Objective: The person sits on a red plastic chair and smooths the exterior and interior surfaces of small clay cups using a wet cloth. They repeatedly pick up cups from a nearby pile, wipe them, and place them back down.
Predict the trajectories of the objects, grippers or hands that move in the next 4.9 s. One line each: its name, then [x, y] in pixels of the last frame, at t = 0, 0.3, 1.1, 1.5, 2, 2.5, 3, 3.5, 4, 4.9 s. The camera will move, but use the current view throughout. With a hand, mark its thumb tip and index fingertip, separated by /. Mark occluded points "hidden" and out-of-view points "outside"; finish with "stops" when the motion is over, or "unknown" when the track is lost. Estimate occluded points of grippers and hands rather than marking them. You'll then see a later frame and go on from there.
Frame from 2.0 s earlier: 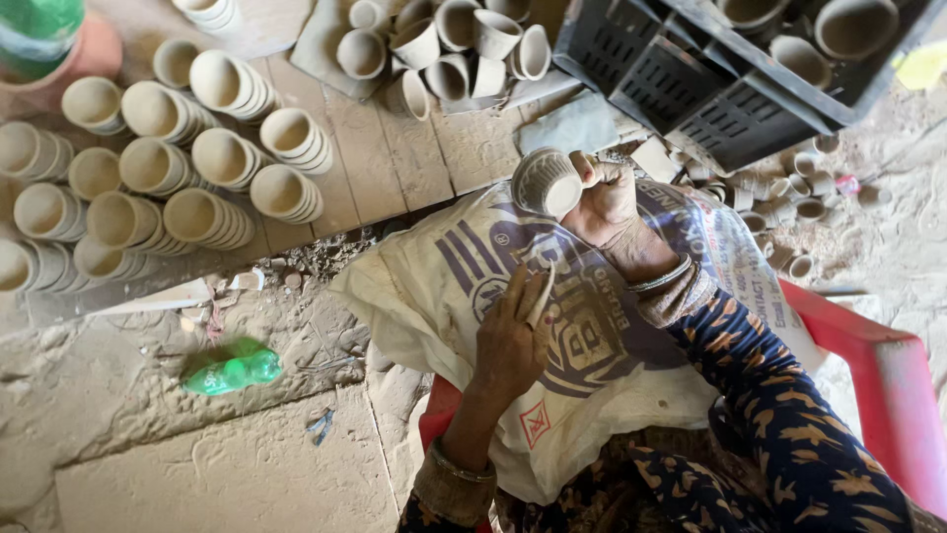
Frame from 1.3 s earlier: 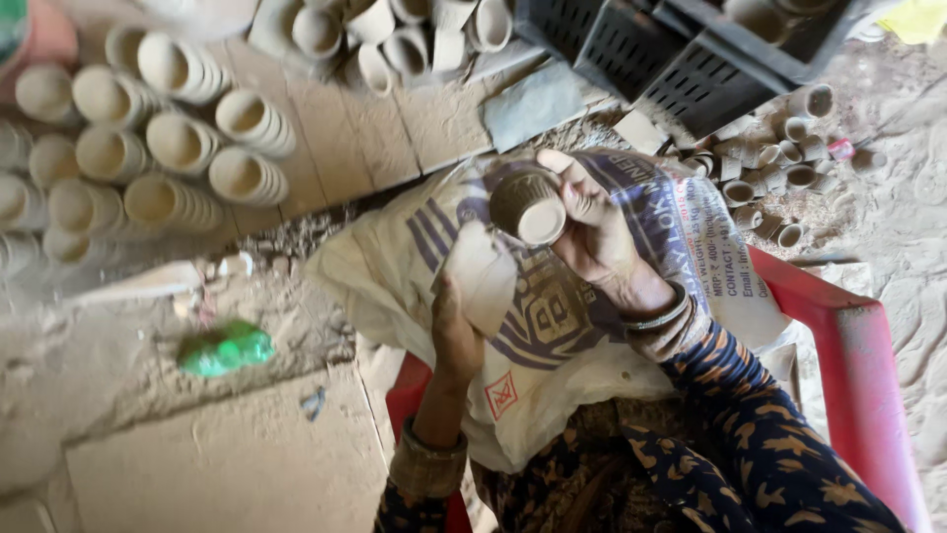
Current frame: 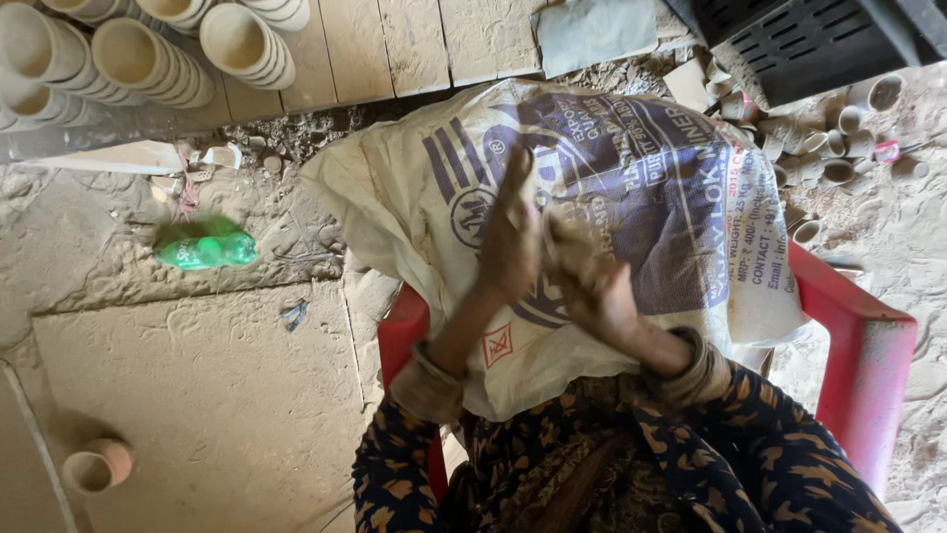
small ribbed clay cup: [562, 244] [569, 229] [590, 226] [586, 249] [591, 247] [604, 229] [586, 234] [580, 259] [581, 263] [598, 233]
clay-stained wiping cloth: [530, 200] [547, 199] [562, 228] [542, 219] [539, 243] [519, 223] [540, 225] [541, 207] [552, 219] [527, 226]
left hand: [534, 206]/[539, 160] [551, 218]/[542, 167] [568, 248]/[565, 195] [559, 242]/[574, 212] [508, 237]/[546, 223] [514, 263]/[521, 193] [521, 252]/[543, 190] [541, 245]/[549, 185] [554, 249]/[549, 192] [499, 246]/[536, 199]
right hand: [557, 251]/[568, 243] [563, 241]/[562, 240] [599, 256]/[590, 249] [600, 271]/[580, 269] [612, 278]/[607, 259] [643, 242]/[620, 214] [601, 279]/[596, 243] [585, 277]/[558, 282] [571, 279]/[555, 276] [617, 267]/[618, 245]

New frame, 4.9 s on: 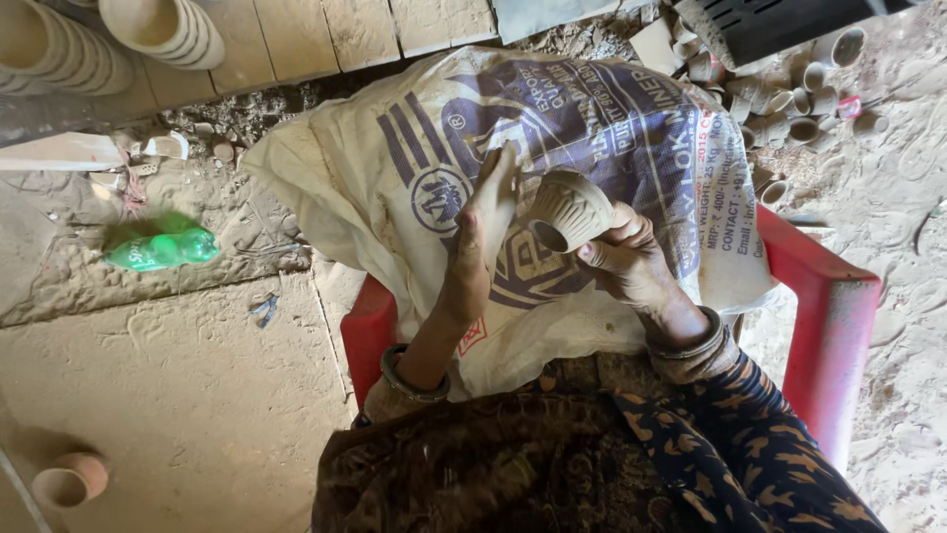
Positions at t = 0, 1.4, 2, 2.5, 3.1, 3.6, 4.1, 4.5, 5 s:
small ribbed clay cup: [570, 212] [592, 239] [546, 317] hidden hidden [578, 257] [609, 252] [608, 249] [630, 259]
clay-stained wiping cloth: [496, 207] [484, 241] [546, 248] [931, 39] [729, 194] [507, 241] [511, 228] [542, 239] [614, 271]
left hand: [466, 230]/[505, 177] [406, 209]/[486, 196] [126, 330]/[456, 131] unknown
right hand: [590, 246]/[590, 224] [623, 274]/[591, 221] [497, 365]/[492, 316] outside outside [622, 307]/[614, 247] [613, 282]/[611, 262] [616, 292]/[619, 268] [623, 287]/[621, 265]

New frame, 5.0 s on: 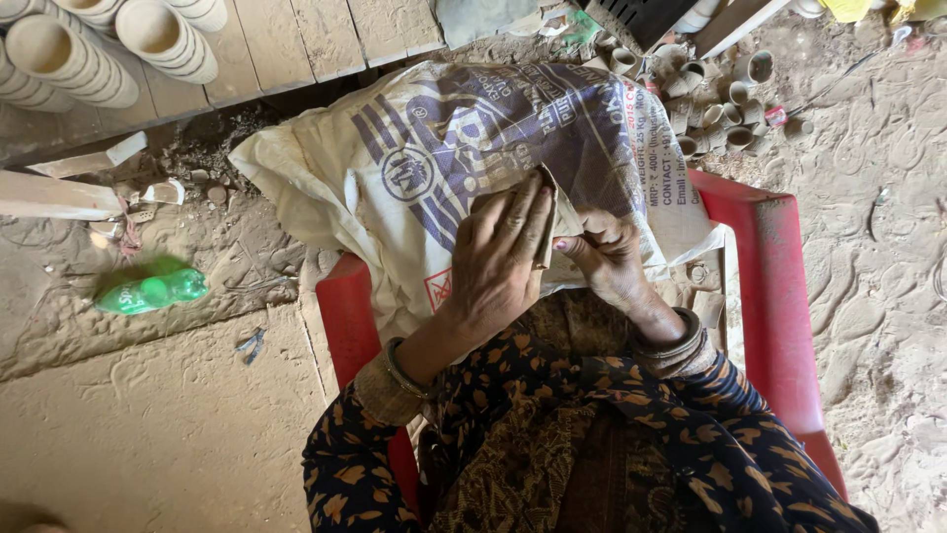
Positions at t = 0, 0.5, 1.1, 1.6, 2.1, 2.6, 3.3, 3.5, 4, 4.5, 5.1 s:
small ribbed clay cup: [564, 219] [564, 213] [537, 244] [567, 222] [562, 225] [576, 214] [594, 236] [592, 237] [586, 239] [581, 241] [592, 240]
clay-stained wiping cloth: [546, 219] [549, 227] [529, 198] [494, 190] [533, 204] [559, 241] [496, 199] [597, 254] [588, 243] [537, 239] [491, 203]
left hand: [547, 246]/[541, 198] [545, 225]/[526, 186] [509, 206]/[533, 213] [482, 213]/[492, 173] [552, 236]/[542, 184] [563, 237]/[542, 181] [479, 241]/[496, 159] [590, 298]/[590, 233] [597, 271]/[599, 223] [549, 274]/[556, 211] [498, 235]/[503, 160]
right hand: [563, 245]/[557, 225] [554, 246]/[551, 241] [555, 271]/[555, 255] [585, 251]/[583, 230] [568, 251]/[565, 248] [576, 242]/[572, 234] [628, 198]/[588, 201] [624, 200]/[576, 202] [605, 216]/[585, 201] [613, 203]/[577, 204] [619, 204]/[589, 199]

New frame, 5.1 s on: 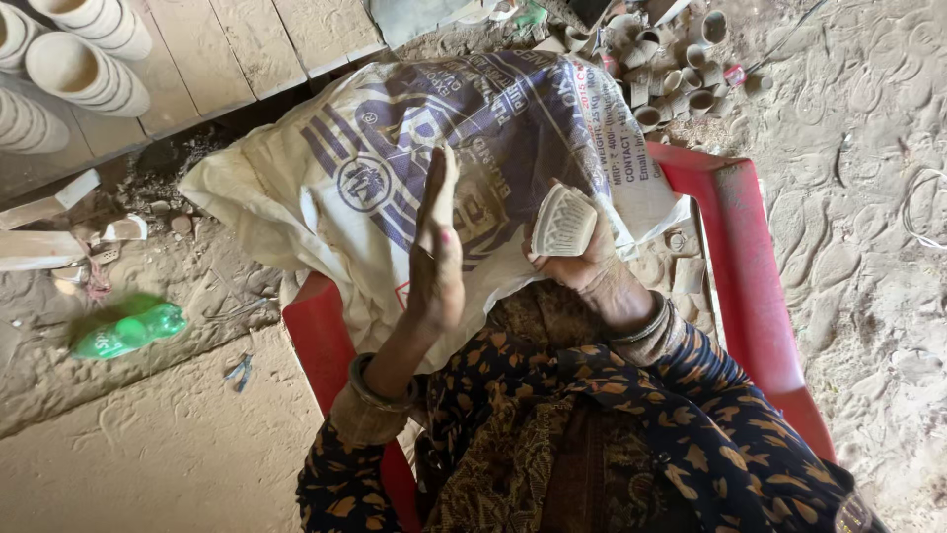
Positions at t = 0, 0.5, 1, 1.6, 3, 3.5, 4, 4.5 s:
small ribbed clay cup: [564, 222] hidden hidden [509, 226] [494, 261] [518, 250] [532, 224] [518, 250]
clay-stained wiping cloth: [442, 200] [541, 259] [571, 235] [478, 241] [484, 214] [506, 232] [533, 272] [505, 243]
left hand: [451, 233]/[452, 155] [542, 269]/[542, 207] [558, 293]/[559, 239] [442, 217]/[484, 176] [458, 221]/[500, 198] [523, 247]/[522, 213] [528, 254]/[531, 227] [514, 254]/[513, 213]
right hand: [586, 182]/[556, 180] [541, 237]/[518, 241] [582, 194]/[558, 203] [529, 252]/[539, 196] [507, 296]/[500, 267] [522, 261]/[517, 254] [536, 245]/[530, 219] [525, 259]/[522, 240]

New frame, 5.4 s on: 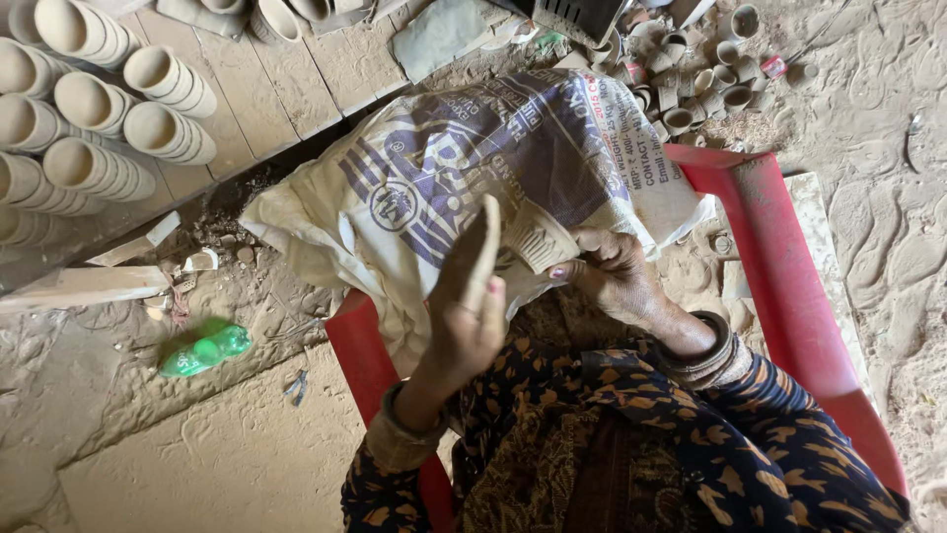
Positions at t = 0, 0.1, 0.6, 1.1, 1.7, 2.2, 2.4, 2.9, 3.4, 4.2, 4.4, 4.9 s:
small ribbed clay cup: [540, 240] [555, 242] [544, 250] [533, 264] [552, 248] [623, 243] [590, 236] [600, 224] [610, 214] hidden hidden hidden
clay-stained wiping cloth: [482, 255] [494, 239] [532, 253] [489, 254] [494, 253] [470, 272] [489, 278] [639, 237] [607, 178] [629, 195] [636, 201] [654, 215]
left hand: [490, 266]/[491, 227] [528, 266]/[523, 234] [548, 262]/[531, 225] [465, 236]/[493, 250] [494, 270]/[503, 241] [457, 298]/[460, 262] [503, 302]/[491, 247] [643, 291]/[678, 242] [619, 156]/[596, 117] [653, 190]/[647, 132] [696, 260]/[719, 212] [658, 206]/[653, 166]
right hand: [559, 272]/[549, 250] [554, 271]/[545, 251] [550, 268]/[540, 246] [554, 292]/[541, 273] [566, 284]/[560, 219] [616, 225]/[571, 259] [595, 180]/[560, 222] [597, 227]/[567, 225] [600, 193]/[592, 194] [625, 196]/[597, 206] [635, 221]/[617, 243] [615, 223]/[593, 229]

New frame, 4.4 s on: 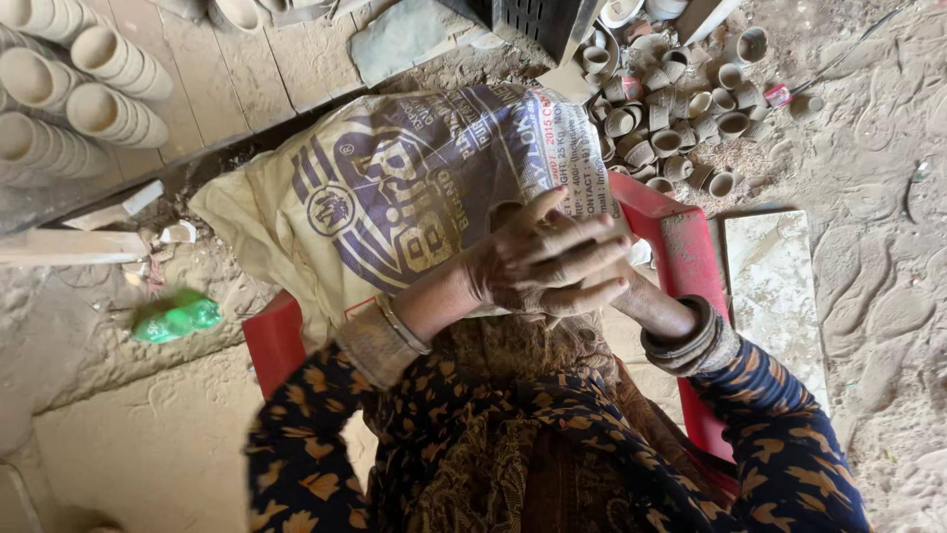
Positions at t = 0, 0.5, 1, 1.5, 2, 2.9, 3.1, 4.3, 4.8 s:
small ribbed clay cup: hidden hidden [523, 249] [557, 201] [589, 154] [634, 134] [633, 136] [709, 222] [696, 226]
clay-stained wiping cloth: [560, 234] [569, 252] [513, 227] [518, 194] [339, 199] [237, 296] [234, 301] [41, 225] hidden
white sack with purple print: [411, 204] [411, 204] [411, 204] [411, 204] [411, 204] [388, 214] [387, 217] [373, 246] [371, 272]
left hand: [614, 301]/[628, 257] [575, 243]/[571, 203] [522, 149]/[542, 127] [527, 195]/[531, 152] [337, 188]/[344, 169] [275, 281]/[209, 277] [270, 285]/[234, 272] [92, 225]/[64, 218] [122, 255]/[114, 255]
right hand: [589, 246]/[574, 265] [566, 247]/[551, 249] [528, 240]/[523, 215] [529, 245]/[534, 234] [640, 124]/[594, 125] [678, 112]/[619, 113] [685, 114]/[624, 113] [762, 190]/[696, 193] [746, 196]/[697, 195]

